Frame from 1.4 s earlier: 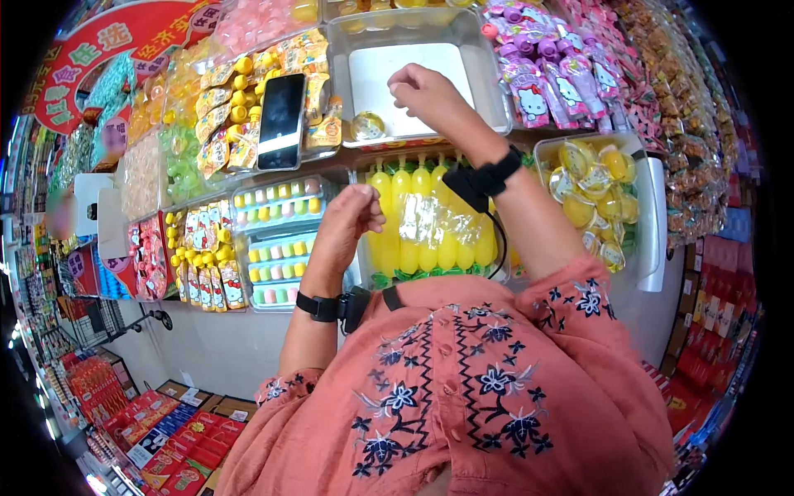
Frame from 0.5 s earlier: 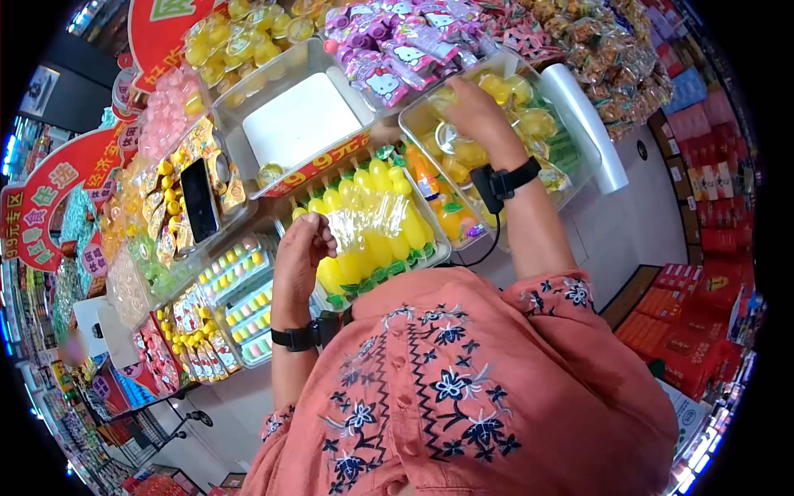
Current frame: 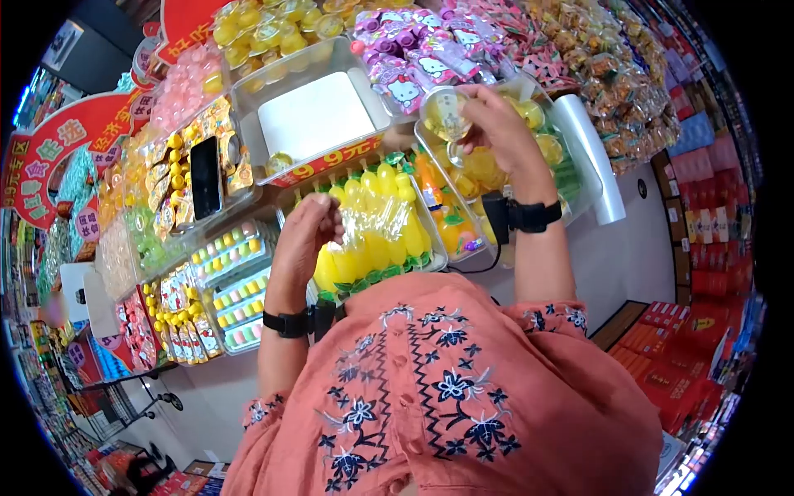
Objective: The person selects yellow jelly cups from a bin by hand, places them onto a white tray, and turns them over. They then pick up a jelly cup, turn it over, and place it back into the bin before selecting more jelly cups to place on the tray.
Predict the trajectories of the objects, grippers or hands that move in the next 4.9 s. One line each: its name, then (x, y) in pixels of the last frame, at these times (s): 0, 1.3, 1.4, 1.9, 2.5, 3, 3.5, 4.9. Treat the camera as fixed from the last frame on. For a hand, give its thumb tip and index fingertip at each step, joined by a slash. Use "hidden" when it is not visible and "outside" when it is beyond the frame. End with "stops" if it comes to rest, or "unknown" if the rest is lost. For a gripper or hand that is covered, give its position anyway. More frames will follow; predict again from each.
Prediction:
yellow jelly cup: (445, 113) (353, 151) (353, 152) (349, 157) (344, 162) (336, 166) (322, 148) (314, 136)
left hand: (321, 199)/(336, 204) (331, 164)/(333, 166) (331, 165)/(332, 166) (324, 164)/(329, 163) (289, 164)/(313, 160) (254, 171)/(281, 156) (272, 142)/(299, 136) (311, 122)/(299, 122)
right hand: (462, 104)/(452, 97) (374, 133)/(360, 133) (374, 134)/(360, 134) (370, 140)/(358, 138) (366, 146)/(353, 143) (351, 153)/(343, 150) (341, 140)/(337, 140) (299, 257)/(298, 230)

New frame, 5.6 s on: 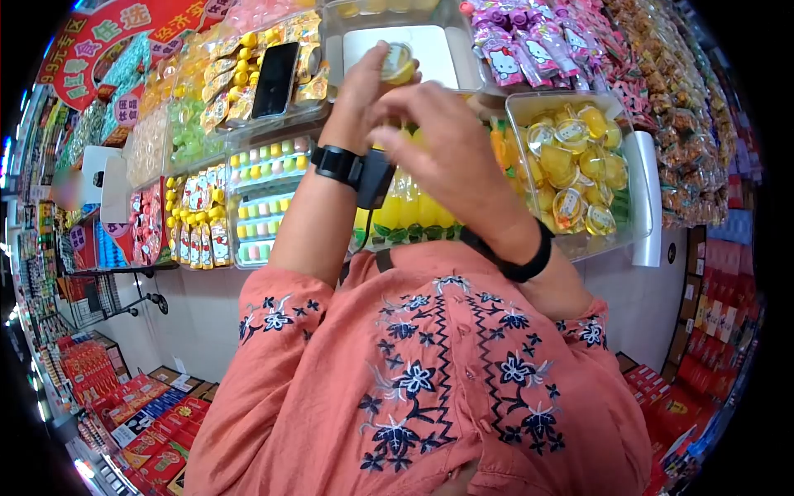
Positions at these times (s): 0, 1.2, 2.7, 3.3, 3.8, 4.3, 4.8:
yellow jelly cup: (396, 63) (435, 84) (442, 69) (451, 82) (453, 82) (453, 57) (453, 52)
left hand: (381, 43)/(400, 54) (439, 56)/(422, 49) (468, 114)/(459, 87) (428, 81)/(418, 68) (449, 95)/(430, 61) (457, 80)/(441, 39) (443, 33)/(445, 39)
right hand: (385, 136)/(396, 109) (442, 48)/(418, 53) (467, 41)/(443, 45) (472, 59)/(448, 56) (477, 64)/(454, 62) (476, 48)/(457, 47) (478, 37)/(455, 35)

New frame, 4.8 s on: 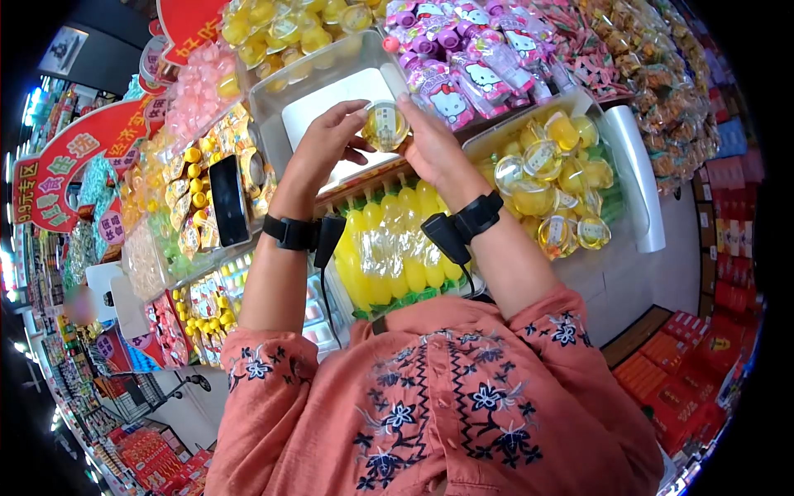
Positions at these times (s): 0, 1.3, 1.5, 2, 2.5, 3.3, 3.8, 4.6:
yellow jelly cup: (307, 182) (307, 182) (307, 182) (307, 182) (314, 180) (336, 117) (337, 85) (340, 82)
yellow jelly cup: (385, 125) (366, 70) stops
left hand: (366, 111)/(373, 108) (362, 68)/(366, 72) (365, 68)/(368, 73) (336, 121)/(317, 122) (314, 178)/(313, 164) (321, 112)/(322, 113) (325, 90)/(331, 90) (316, 65)/(320, 66)
right hand: (407, 95)/(382, 100) (394, 100)/(385, 111) (394, 101)/(386, 110) (387, 107)/(382, 115) (385, 109)/(381, 114) (385, 108)/(381, 118) (383, 112)/(381, 117) (383, 116)/(379, 119)

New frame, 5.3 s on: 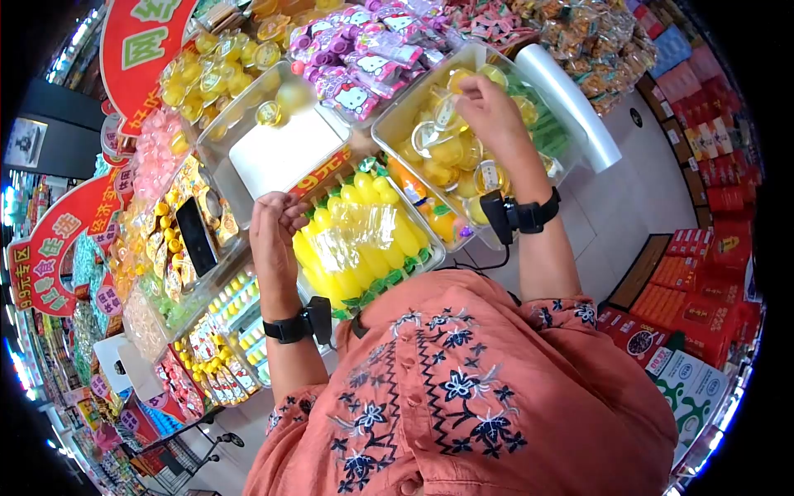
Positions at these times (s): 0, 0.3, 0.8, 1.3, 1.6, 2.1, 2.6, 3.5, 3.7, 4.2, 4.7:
yellow jelly cup: hidden hidden (484, 88) (332, 154) (314, 170) (309, 162) (294, 172) (252, 134) (256, 142) (239, 145) (239, 139)
left hand: (275, 199)/(285, 196) (298, 199)/(311, 199) (307, 202)/(319, 203) (299, 180)/(308, 166) (288, 189)/(293, 181) (291, 185)/(286, 160) (283, 186)/(282, 170) (245, 134)/(254, 129) (249, 144)/(258, 141) (223, 144)/(233, 140) (180, 185)/(193, 179)
right hand: (452, 99)/(460, 90) (455, 103)/(470, 102) (467, 98)/(479, 99) (351, 136)/(356, 143) (330, 151)/(335, 156) (324, 158)/(322, 146) (309, 155)/(314, 158) (312, 144)/(315, 143) (312, 152)/(315, 151) (301, 307)/(298, 307) (267, 396)/(296, 408)

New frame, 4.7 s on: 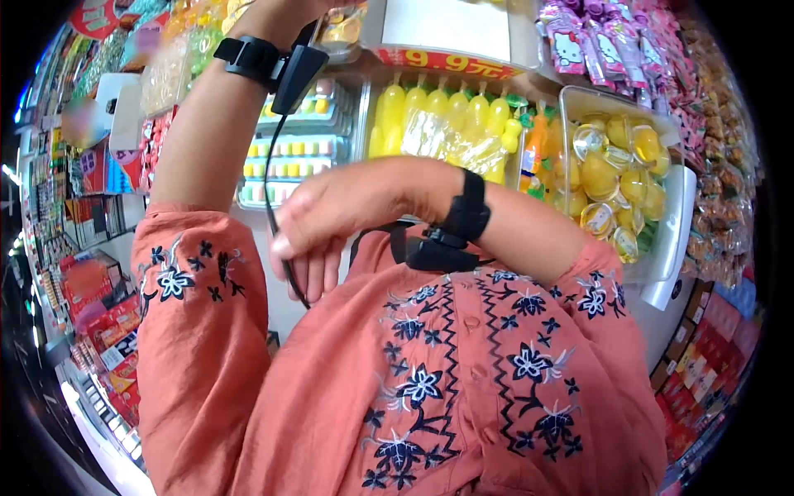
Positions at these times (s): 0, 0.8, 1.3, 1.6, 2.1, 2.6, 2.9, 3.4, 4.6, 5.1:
yellow jelly cup: hidden hidden hidden hidden hidden hidden hidden (606, 171) (524, 55) (506, 37)
left hand: outside outside outside outside outside (481, 57)/(489, 59) (482, 58)/(489, 65) (481, 67)/(488, 75) (494, 49)/(505, 38) (488, 39)/(486, 35)
right hand: (273, 248)/(291, 280) (455, 69)/(452, 82) (468, 71)/(461, 80) (470, 72)/(464, 82) (541, 74)/(530, 79) (634, 153)/(636, 154) (608, 156)/(619, 157) (606, 158)/(612, 161) (547, 94)/(549, 53) (533, 50)/(523, 35)

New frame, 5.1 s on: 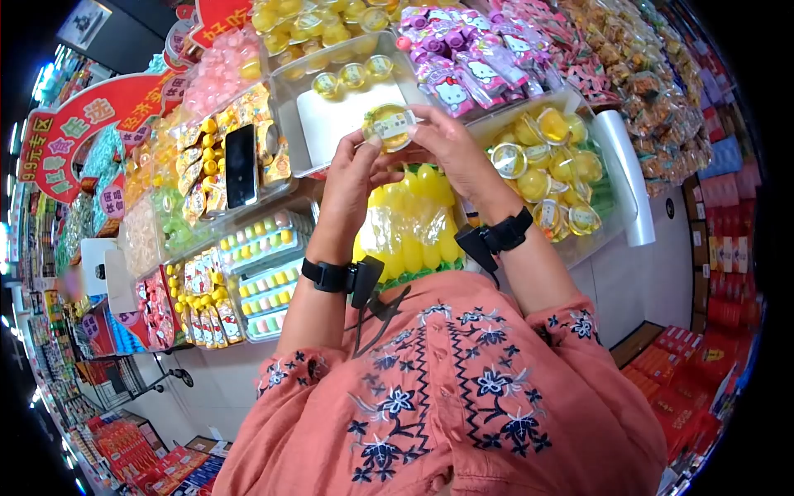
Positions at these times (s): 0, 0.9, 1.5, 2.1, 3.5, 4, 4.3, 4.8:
yellow jelly cup: (390, 126) (304, 95) (302, 99) (300, 98) hidden (329, 94) stops
left hand: (376, 139)/(377, 131) (307, 94)/(310, 95) (305, 99)/(304, 101) (305, 97)/(303, 102) (308, 52)/(316, 62) (403, 146)/(412, 146) (405, 147)/(415, 148) (383, 148)/(397, 151)
right hand: (412, 127)/(403, 114) (369, 112)/(374, 111) (373, 119)/(376, 116) (375, 122)/(377, 117) (388, 128)/(388, 123) (517, 167)/(511, 157) (566, 141)/(562, 131) (546, 125)/(557, 107)

